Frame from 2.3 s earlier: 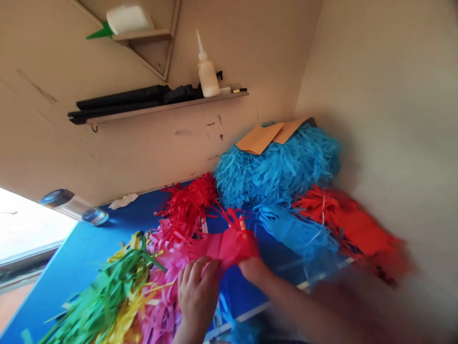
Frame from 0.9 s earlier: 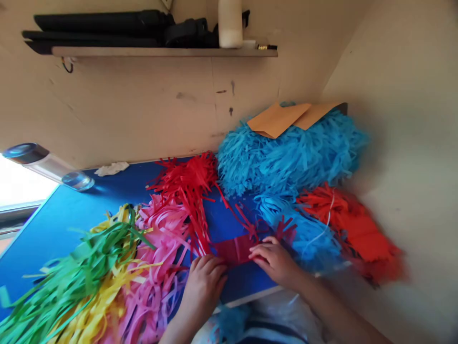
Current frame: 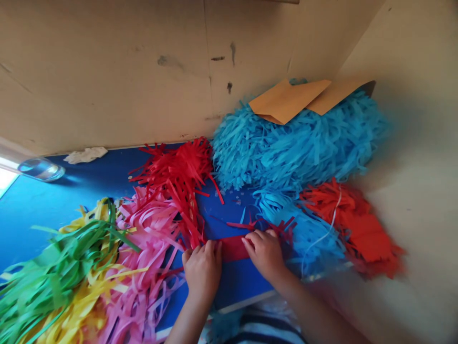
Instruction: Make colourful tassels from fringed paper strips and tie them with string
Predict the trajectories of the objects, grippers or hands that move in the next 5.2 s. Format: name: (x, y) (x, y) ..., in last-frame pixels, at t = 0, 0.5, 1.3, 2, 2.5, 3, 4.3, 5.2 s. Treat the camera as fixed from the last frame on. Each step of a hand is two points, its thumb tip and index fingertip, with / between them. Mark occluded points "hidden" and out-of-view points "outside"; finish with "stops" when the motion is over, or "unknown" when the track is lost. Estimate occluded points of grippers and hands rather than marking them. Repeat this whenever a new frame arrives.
left hand: (218, 242)/(215, 249) (218, 243)/(219, 239) (224, 254)/(228, 252) (219, 249)/(218, 256) (222, 262)/(225, 260) (220, 247)/(216, 255) (223, 251)/(225, 252) (215, 247)/(213, 254)
right hand: (245, 235)/(247, 242) (252, 233)/(253, 235) (248, 253)/(246, 252) (251, 237)/(255, 241) (252, 251)/(249, 253) (248, 238)/(255, 242) (243, 243)/(243, 246) (252, 238)/(255, 243)

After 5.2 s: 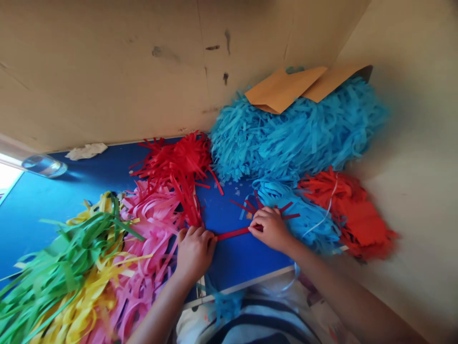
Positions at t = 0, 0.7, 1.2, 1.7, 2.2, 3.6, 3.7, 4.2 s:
red fringed paper strip: (232, 233) (231, 231) (231, 232) (231, 232) (231, 232) (210, 252) (201, 258) (221, 248)
left hand: (215, 235)/(213, 241) (224, 236)/(226, 236) (216, 240)/(222, 238) (217, 234)/(214, 238) (225, 238)/(230, 234) (203, 259)/(204, 254) (189, 253)/(192, 253) (224, 249)/(225, 250)
right hand: (250, 226)/(254, 230) (237, 228)/(241, 232) (245, 227)/(244, 229) (246, 224)/(248, 227) (239, 228)/(239, 228) (231, 218)/(229, 217) (240, 197)/(237, 197) (241, 194)/(240, 197)

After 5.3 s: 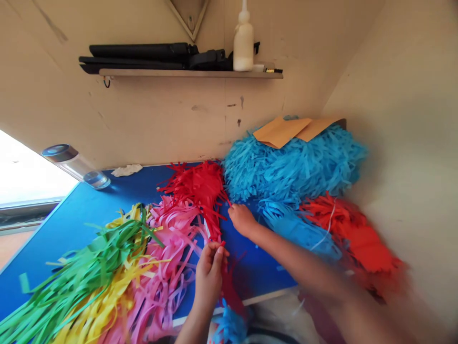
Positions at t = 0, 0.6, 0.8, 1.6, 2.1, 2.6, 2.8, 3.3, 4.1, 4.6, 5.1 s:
red fringed paper strip: (221, 247) (239, 248) (239, 251) (239, 252) (244, 254) (245, 255) (246, 258) (246, 259) (247, 262) (249, 259) (253, 256)
left hand: (222, 247)/(222, 251) (241, 249)/(242, 251) (239, 248)/(240, 250) (239, 252)/(241, 254) (242, 253)/(243, 255) (244, 256)/(247, 258) (245, 259)/(249, 260) (243, 260)/(247, 261) (246, 265)/(244, 263) (246, 263)/(251, 264) (250, 257)/(249, 258)
right hand: (230, 215)/(227, 218) (246, 243)/(244, 242) (245, 246)/(243, 245) (243, 252)/(237, 247) (248, 249)/(247, 248) (248, 254)/(249, 254) (249, 257)/(249, 255) (249, 257)/(249, 257) (253, 258)/(254, 263) (254, 256)/(252, 259) (256, 257)/(255, 258)

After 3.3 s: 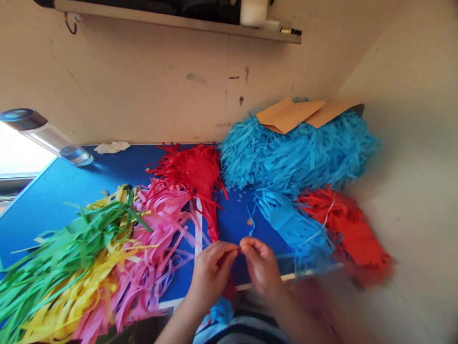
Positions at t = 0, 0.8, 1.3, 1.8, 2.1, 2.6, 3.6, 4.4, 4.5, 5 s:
red fringed paper strip: (238, 249) (240, 252) (242, 250) (246, 247) (247, 247) (249, 248) (231, 244) (234, 256) (231, 255) (224, 247)
white string: (326, 222) (326, 222) (326, 222) (326, 222) (326, 222) (326, 222) (326, 214) (245, 236) (245, 233) (242, 242)
left hand: (235, 250)/(239, 251) (238, 255)/(236, 253) (238, 254)/(243, 255) (243, 247)/(241, 248) (243, 251)/(245, 251) (246, 251)/(249, 252) (244, 249)/(233, 246) (239, 253)/(238, 259) (233, 254)/(232, 262) (227, 247)/(225, 244)
right hand: (241, 247)/(241, 247) (246, 249)/(246, 254) (247, 247)/(245, 250) (249, 248)/(248, 249) (251, 247)/(248, 251) (256, 249)/(250, 249) (335, 206)/(331, 211) (248, 225)/(244, 229) (268, 207)/(264, 211) (246, 242)/(241, 253)

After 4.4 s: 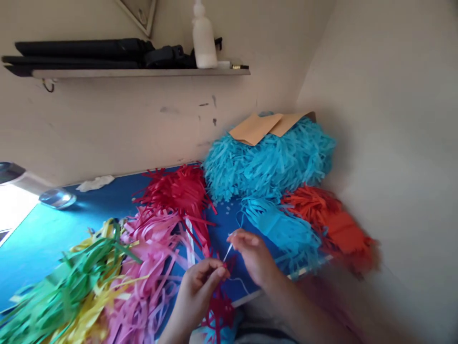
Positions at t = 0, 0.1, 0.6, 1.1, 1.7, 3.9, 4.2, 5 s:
red fringed paper strip: (222, 270) (220, 271) (214, 264) (216, 262) (215, 274) (219, 325) stops
white string: (230, 248) (230, 245) (227, 255) (220, 261) (212, 275) hidden hidden hidden
left hand: (225, 266)/(227, 273) (220, 269)/(222, 278) (214, 264)/(214, 260) (215, 266)/(211, 263) (220, 272)/(211, 272) (151, 282)/(142, 273) (118, 339)/(112, 338) (104, 296)/(107, 293)
right hand: (230, 237)/(228, 242) (247, 216)/(246, 220) (230, 254)/(228, 266) (226, 268)/(232, 284) (223, 268)/(220, 270) (161, 281)/(155, 280) (157, 262)/(159, 259) (150, 255)/(149, 257)

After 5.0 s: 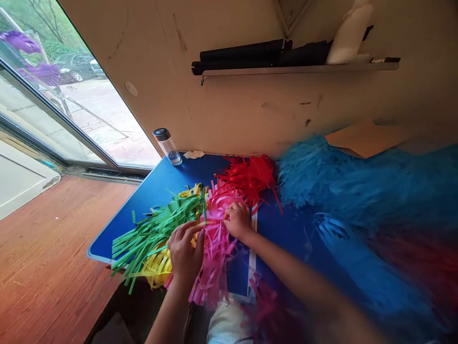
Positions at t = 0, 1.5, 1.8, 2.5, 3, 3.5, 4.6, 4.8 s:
pink fringed paper strip: (216, 224) (224, 222) (224, 228) (225, 224) (224, 221) (197, 197) (301, 230) (308, 248)
left hand: (204, 233)/(204, 231) (216, 225)/(214, 233) (225, 235)/(223, 238) (215, 220)/(217, 221) (212, 220)/(210, 220) (176, 173)/(174, 169) (272, 239)/(282, 237) (281, 253)/(291, 254)
right hand: (224, 220)/(223, 221) (230, 219)/(230, 222) (221, 220)/(225, 230) (224, 219)/(234, 227) (227, 224)/(231, 227) (209, 256)/(217, 238) unknown

